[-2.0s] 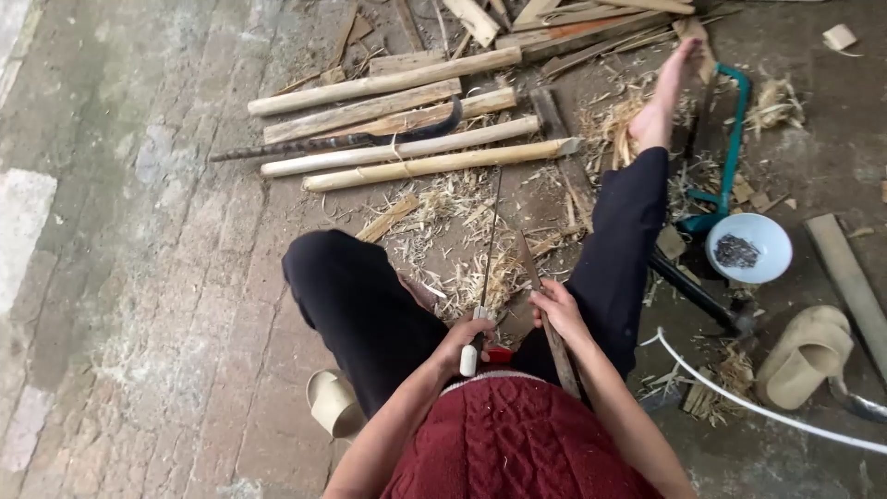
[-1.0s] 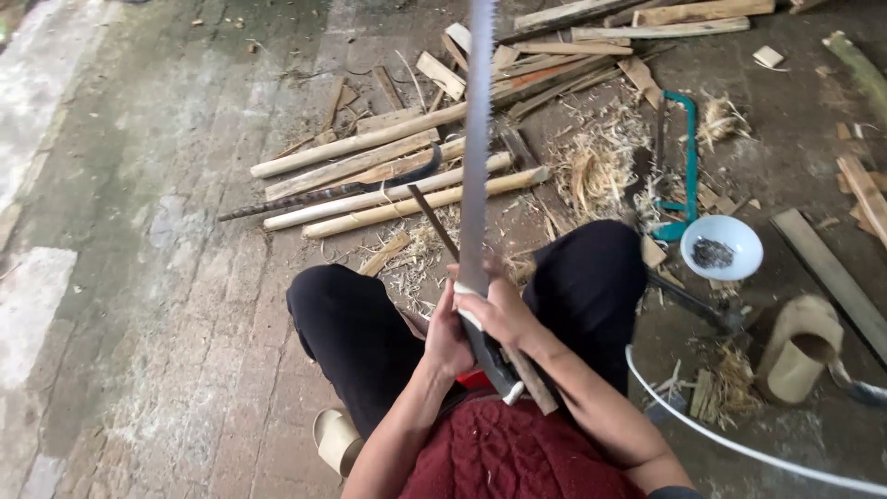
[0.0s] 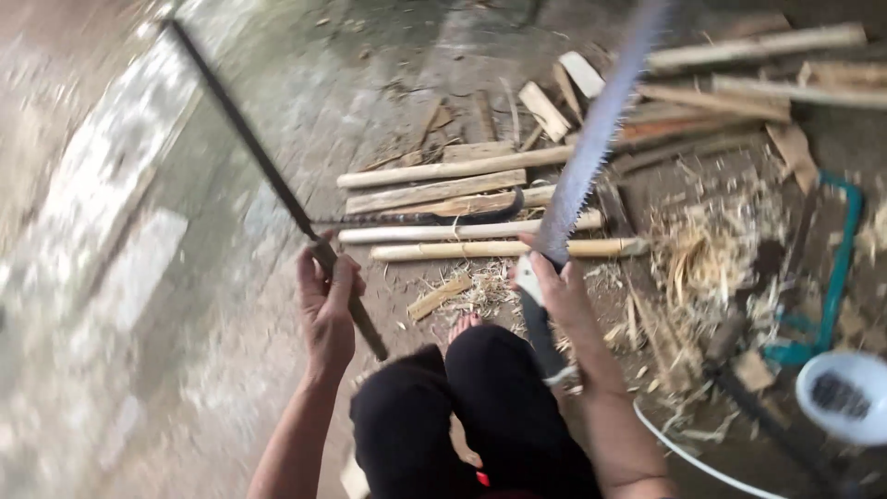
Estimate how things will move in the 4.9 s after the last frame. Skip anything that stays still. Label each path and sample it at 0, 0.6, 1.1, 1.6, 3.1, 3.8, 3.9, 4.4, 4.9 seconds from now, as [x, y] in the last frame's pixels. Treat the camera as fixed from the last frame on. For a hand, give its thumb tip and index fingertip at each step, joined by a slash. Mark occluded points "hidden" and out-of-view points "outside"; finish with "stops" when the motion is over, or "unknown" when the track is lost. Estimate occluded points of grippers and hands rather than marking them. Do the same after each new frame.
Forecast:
pruning saw with black and white handle: [578, 180] [566, 284] [570, 224] [564, 221] [541, 221] stops
long metal file: [284, 194] [493, 247] [512, 246] [557, 234] [532, 237] [549, 217] [544, 221] [528, 235] [495, 261]
left hand: [345, 262]/[329, 237] [480, 276]/[477, 272] [494, 268]/[491, 265] [541, 251]/[538, 253] [512, 263]/[510, 266] [531, 242]/[530, 244] [529, 243]/[527, 247] [515, 255]/[512, 257] [476, 290]/[476, 287]
right hand: [530, 255]/[519, 245] [510, 340]/[509, 333] [551, 279]/[563, 277] [548, 270]/[560, 272] [541, 270]/[544, 271] stops

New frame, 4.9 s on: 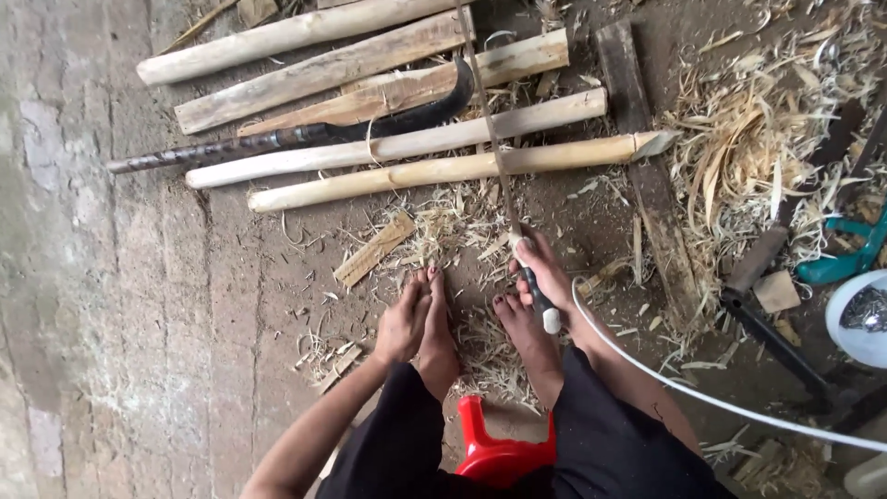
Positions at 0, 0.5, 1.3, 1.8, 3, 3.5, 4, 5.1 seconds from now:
pruning saw with black and white handle: [499, 159] [499, 159] [496, 154] [494, 156] [493, 162] [491, 161] [444, 221] [540, 168]
long metal file: [446, 238] [444, 239] [428, 238] [487, 191] [512, 171] [527, 176] [467, 203] [459, 259]
left hand: [430, 301]/[429, 286] [430, 292]/[428, 286] [425, 305]/[426, 294] [466, 246]/[462, 232] [497, 218]/[493, 215] [508, 229]/[504, 220] [460, 264]/[453, 259] [452, 295]/[453, 284]
right hand: [517, 241]/[517, 227] [519, 243]/[519, 231] [524, 250]/[521, 236] [522, 247]/[522, 239] [522, 245]/[519, 257] [525, 249]/[523, 285] [500, 280]/[496, 281] [520, 280]/[525, 276]

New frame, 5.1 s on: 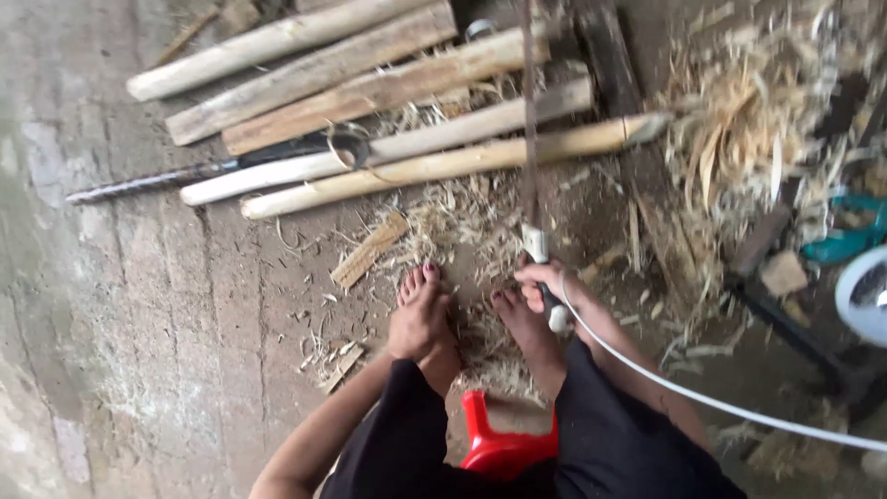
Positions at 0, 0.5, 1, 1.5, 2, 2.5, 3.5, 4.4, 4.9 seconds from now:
pruning saw with black and white handle: [531, 159] [529, 160] [510, 174] [512, 171] [525, 189] [500, 185] [502, 187] [489, 186] [480, 188]
long metal file: [450, 256] [521, 204] [511, 150] [432, 242] [521, 147] [461, 231] [499, 129] [470, 201] [494, 168]
left hand: [445, 293]/[446, 281] [489, 257]/[484, 254] [486, 201]/[481, 196] [418, 303]/[414, 298] [491, 198]/[481, 196] [444, 281]/[439, 272] [479, 191]/[477, 185] [453, 264]/[446, 256] [476, 207]/[475, 208]
right hand: [515, 274]/[520, 270] [516, 283]/[524, 279] [508, 285]/[522, 302] [506, 286]/[514, 284] [507, 298]/[522, 288] [506, 291]/[519, 282] [501, 283]/[507, 288] [499, 270]/[503, 277] [499, 264]/[503, 274]

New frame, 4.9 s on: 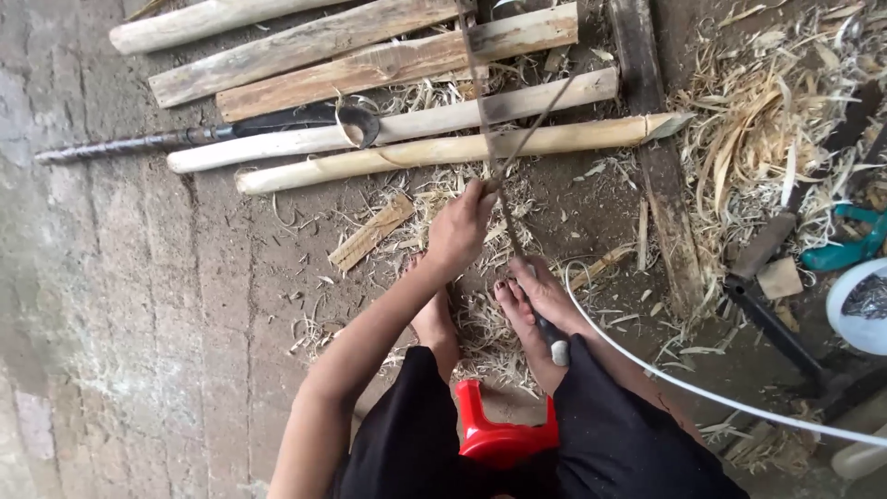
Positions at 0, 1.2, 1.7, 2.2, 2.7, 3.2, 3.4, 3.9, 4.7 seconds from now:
pruning saw with black and white handle: [496, 176] [522, 177] [519, 178] [517, 178] [504, 174] [504, 178] [502, 177] [499, 175] [495, 181]
long metal file: [516, 155] [469, 251] [497, 214] [534, 166] [486, 214] [460, 238] [530, 169] [461, 241] [520, 190]
left hand: [495, 196]/[492, 197] [448, 290]/[445, 280] [457, 275]/[452, 265] [504, 219]/[493, 215] [464, 273]/[455, 253] [430, 300]/[428, 288] [505, 227]/[498, 221] [440, 294]/[420, 261] [508, 238]/[497, 238]
right hand: [514, 256]/[514, 266] [513, 290]/[518, 299] [510, 292]/[515, 286] [507, 291]/[512, 282] [503, 288]/[508, 281] [503, 291]/[508, 280] [498, 285]/[504, 270] [503, 289]/[510, 271] [490, 294]/[501, 260]

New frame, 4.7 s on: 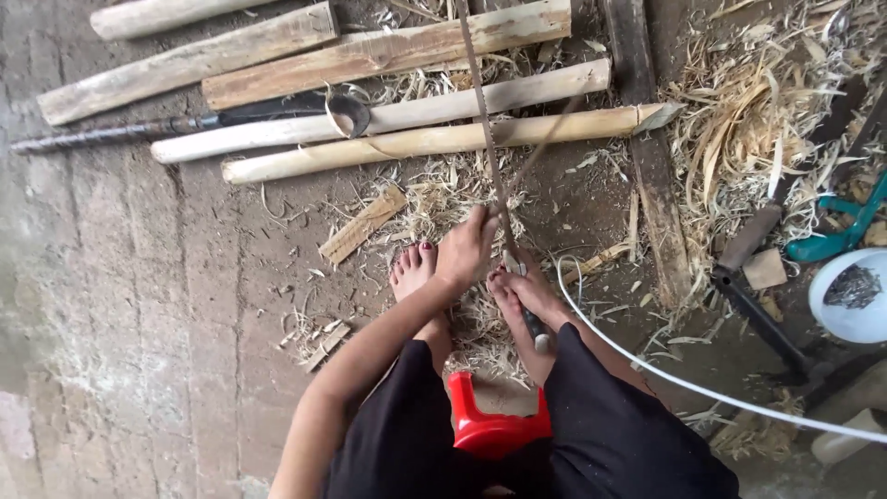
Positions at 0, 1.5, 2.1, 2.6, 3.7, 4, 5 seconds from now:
pruning saw with black and white handle: [493, 166] [493, 157] [497, 163] [503, 163] [506, 149] [491, 161] [500, 162]
long metal file: [518, 176] [459, 157] [465, 111] [429, 185] [570, 136] [538, 173] [531, 108]
left hand: [505, 224]/[495, 224] [450, 218]/[437, 198] [460, 179]/[453, 176] [428, 247]/[426, 244] [527, 272]/[504, 267] [487, 243]/[465, 242] [512, 255]/[499, 258]
right hand: [488, 279]/[498, 246] [499, 279]/[505, 268] [498, 280]/[502, 270] [493, 266]/[482, 275] [566, 190]/[561, 200] [552, 229]/[558, 210] [550, 162]/[546, 145]

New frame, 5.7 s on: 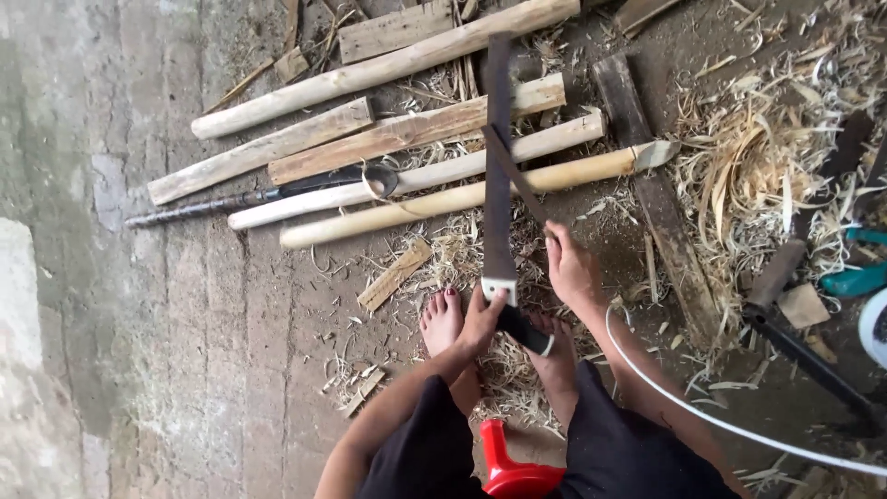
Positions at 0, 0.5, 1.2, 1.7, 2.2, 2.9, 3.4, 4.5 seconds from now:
long metal file: [529, 198] [544, 179] [527, 183] [528, 168] [527, 170] [530, 214] [532, 163] [554, 201]
left hand: [512, 290]/[504, 285] [502, 281]/[500, 280] [520, 285]/[511, 290] [512, 284]/[504, 288] [512, 280]/[502, 287] [504, 292]/[497, 293] [492, 305]/[465, 286] [447, 289]/[487, 307]
right hand: [550, 242]/[544, 226] [560, 219]/[561, 230] [538, 219]/[552, 220] [543, 211]/[557, 210] [548, 212]/[557, 211] [540, 250]/[552, 240] [538, 203]/[552, 207] [567, 244]/[568, 257]

